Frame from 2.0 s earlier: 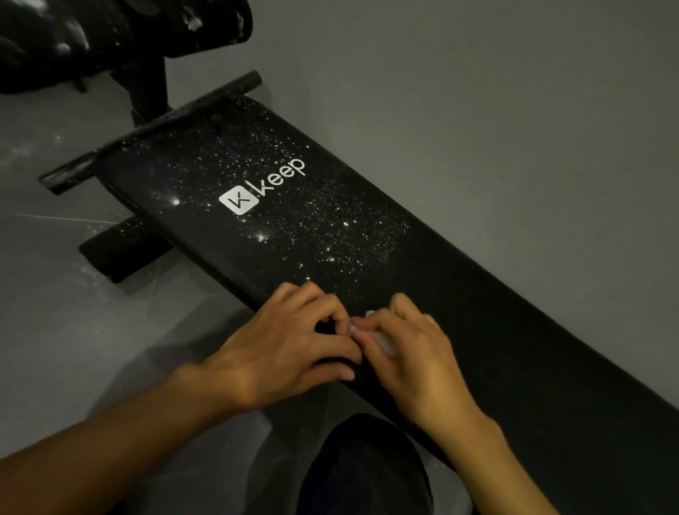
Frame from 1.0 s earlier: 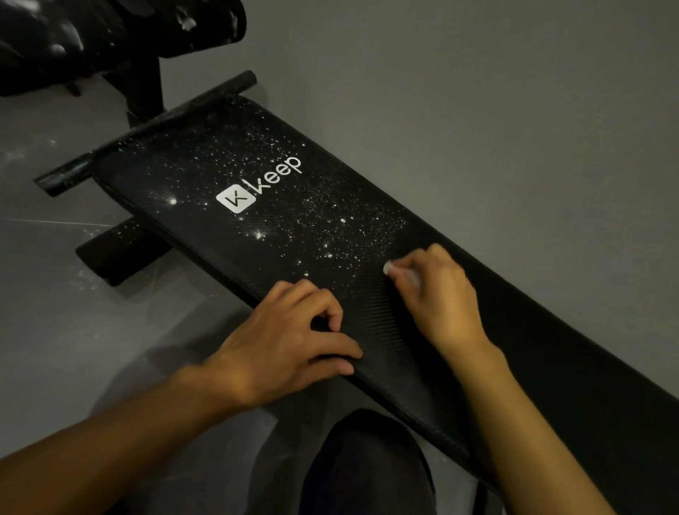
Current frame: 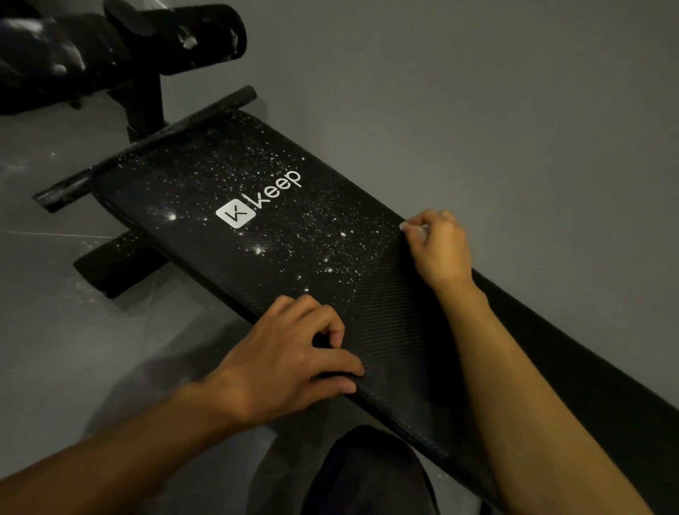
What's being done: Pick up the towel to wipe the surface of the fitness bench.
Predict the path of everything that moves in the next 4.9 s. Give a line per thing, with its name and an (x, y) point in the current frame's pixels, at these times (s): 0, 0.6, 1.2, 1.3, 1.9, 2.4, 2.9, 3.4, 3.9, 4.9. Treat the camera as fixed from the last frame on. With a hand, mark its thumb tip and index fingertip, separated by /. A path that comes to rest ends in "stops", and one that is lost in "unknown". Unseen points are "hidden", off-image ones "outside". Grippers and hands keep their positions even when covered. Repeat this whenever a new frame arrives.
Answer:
small crumpled white towel: (415, 229) (398, 256) (381, 313) (386, 291) (383, 265) (384, 266) (394, 240) (395, 252) (389, 247) (393, 267)
right hand: (405, 222)/(407, 223) (386, 251)/(386, 247) (367, 310)/(363, 299) (372, 285)/(371, 277) (370, 256)/(375, 252) (371, 257)/(376, 252) (381, 231)/(384, 229) (384, 241)/(388, 237) (377, 238)/(380, 234) (384, 259)/(390, 251)

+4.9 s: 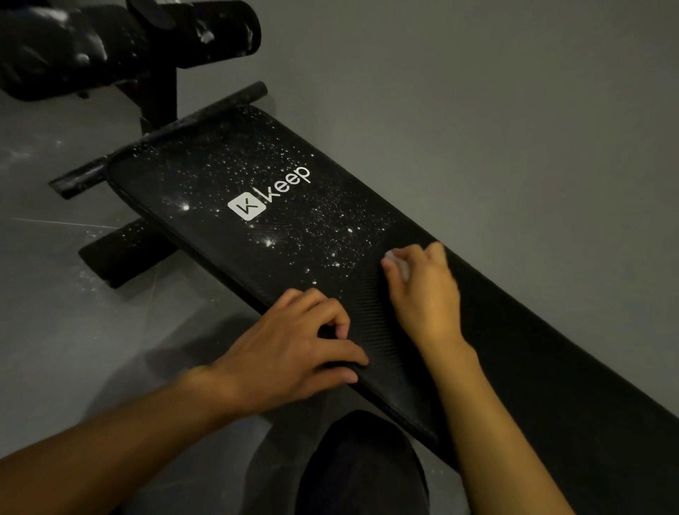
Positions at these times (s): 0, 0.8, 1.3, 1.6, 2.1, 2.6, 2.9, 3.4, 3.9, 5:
small crumpled white towel: (398, 263) (364, 303) (360, 364) (354, 344) (380, 245) (394, 219) (397, 223) (393, 218) (391, 228) (382, 217)
left hand: (356, 375)/(366, 357) (326, 335)/(332, 313) (325, 342)/(330, 314) stops
right hand: (390, 255)/(396, 248) (359, 301)/(356, 283) (348, 373)/(335, 350) (342, 353)/(332, 332) (371, 242)/(371, 233) (385, 211)/(387, 211) (387, 218)/(390, 221) (381, 211)/(385, 213) (379, 221)/(383, 219) (372, 208)/(377, 207)

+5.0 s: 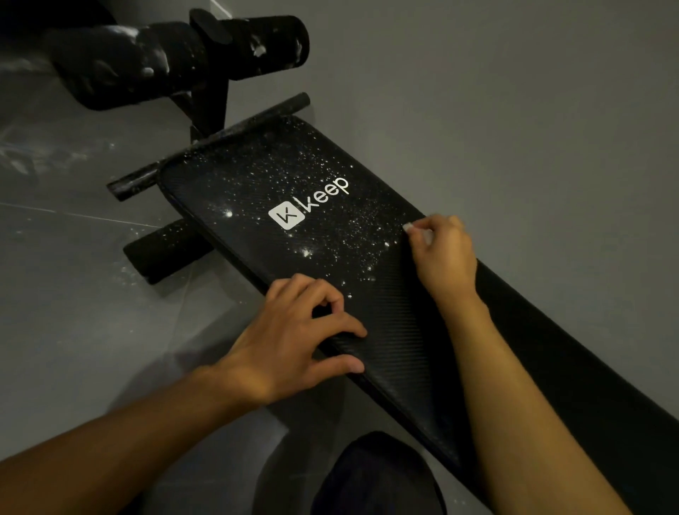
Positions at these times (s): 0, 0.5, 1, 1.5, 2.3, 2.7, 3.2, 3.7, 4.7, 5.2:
small crumpled white towel: (420, 233) (418, 230) (420, 227) (417, 227) (383, 289) (387, 269) (396, 226) (405, 223) (390, 220) (382, 237)
right hand: (411, 223)/(415, 222) (406, 223)/(410, 221) (408, 221)/(410, 221) (403, 219)/(406, 218) (371, 285)/(366, 275) (376, 263)/(374, 255) (386, 217)/(389, 213) (394, 213)/(399, 210) (383, 209)/(387, 205) (373, 228)/(375, 221)

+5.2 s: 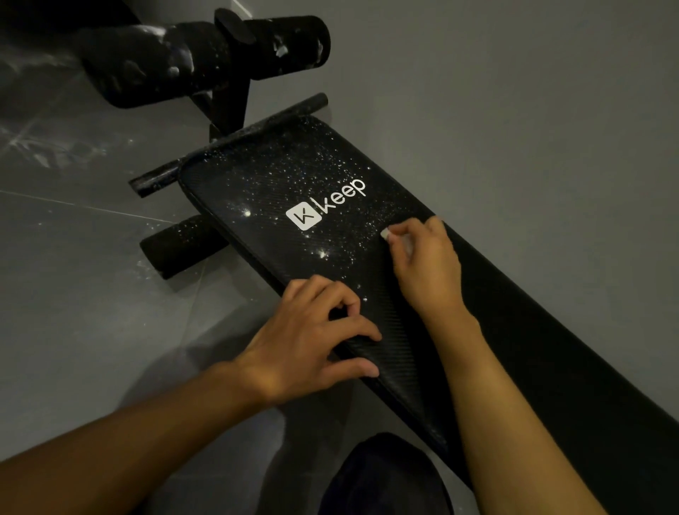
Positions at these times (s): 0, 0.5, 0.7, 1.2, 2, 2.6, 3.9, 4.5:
small crumpled white towel: (399, 240) (414, 230) (388, 277) (379, 299) (391, 261) (385, 286) (409, 209) (399, 208)
left hand: (380, 365)/(377, 331) (380, 365)/(378, 331) (378, 365)/(376, 331) (379, 366)/(377, 329) (379, 366)/(378, 334) (377, 366)/(379, 335) (321, 299)/(326, 287) (314, 298)/(316, 287)
right hand: (390, 231)/(392, 224) (405, 222)/(411, 218) (379, 272)/(376, 261) (370, 296)/(362, 282) (380, 252)/(380, 244) (372, 281)/(370, 268) (399, 199)/(400, 199) (393, 198)/(396, 198)

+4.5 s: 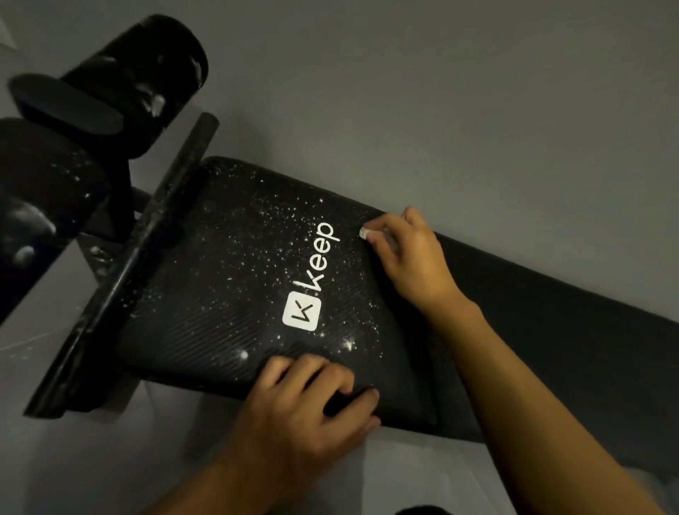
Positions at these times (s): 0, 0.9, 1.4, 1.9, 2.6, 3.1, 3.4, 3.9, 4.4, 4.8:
small crumpled white towel: (379, 238) (397, 372) (397, 383) (386, 358) (363, 344) (376, 387) (380, 341) (374, 229) (378, 212) (373, 207)
left hand: (376, 405)/(367, 389) (355, 413)/(364, 389) (360, 404)/(357, 382) (359, 400)/(342, 383) (356, 403)/(344, 387) (359, 405)/(351, 388) stops
right hand: (370, 231)/(368, 224) (384, 375)/(373, 358) (387, 384)/(374, 367) (374, 356)/(365, 341) (354, 342)/(342, 328) (360, 391)/(343, 380) (370, 339)/(362, 327) (364, 222)/(365, 214) (368, 203)/(369, 198) (363, 201)/(363, 197)

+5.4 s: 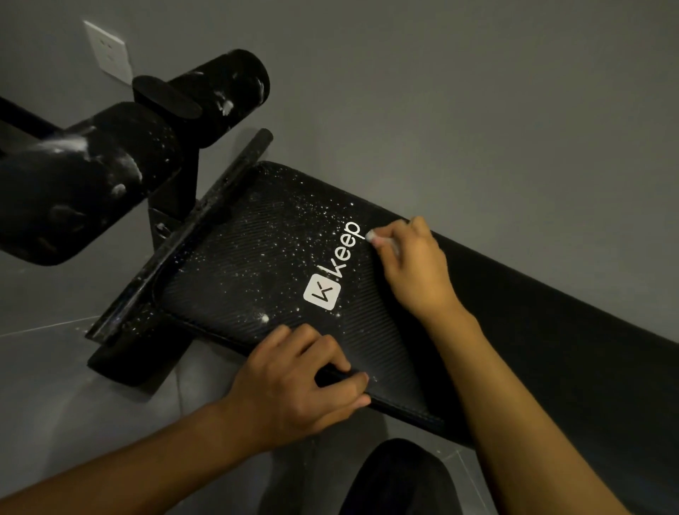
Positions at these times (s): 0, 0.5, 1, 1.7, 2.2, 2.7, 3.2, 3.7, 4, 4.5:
small crumpled white towel: (385, 242) (373, 280) (370, 287) (387, 272) (397, 339) (392, 364) (375, 326) (374, 352) (352, 302) (346, 333)
right hand: (375, 234)/(373, 228) (360, 276)/(355, 265) (359, 282)/(354, 270) (376, 265)/(374, 258) (388, 334)/(378, 324) (382, 363)/(369, 349) (365, 324)/(358, 312) (359, 349)/(351, 341) (337, 296)/(336, 289) (330, 332)/(322, 323)

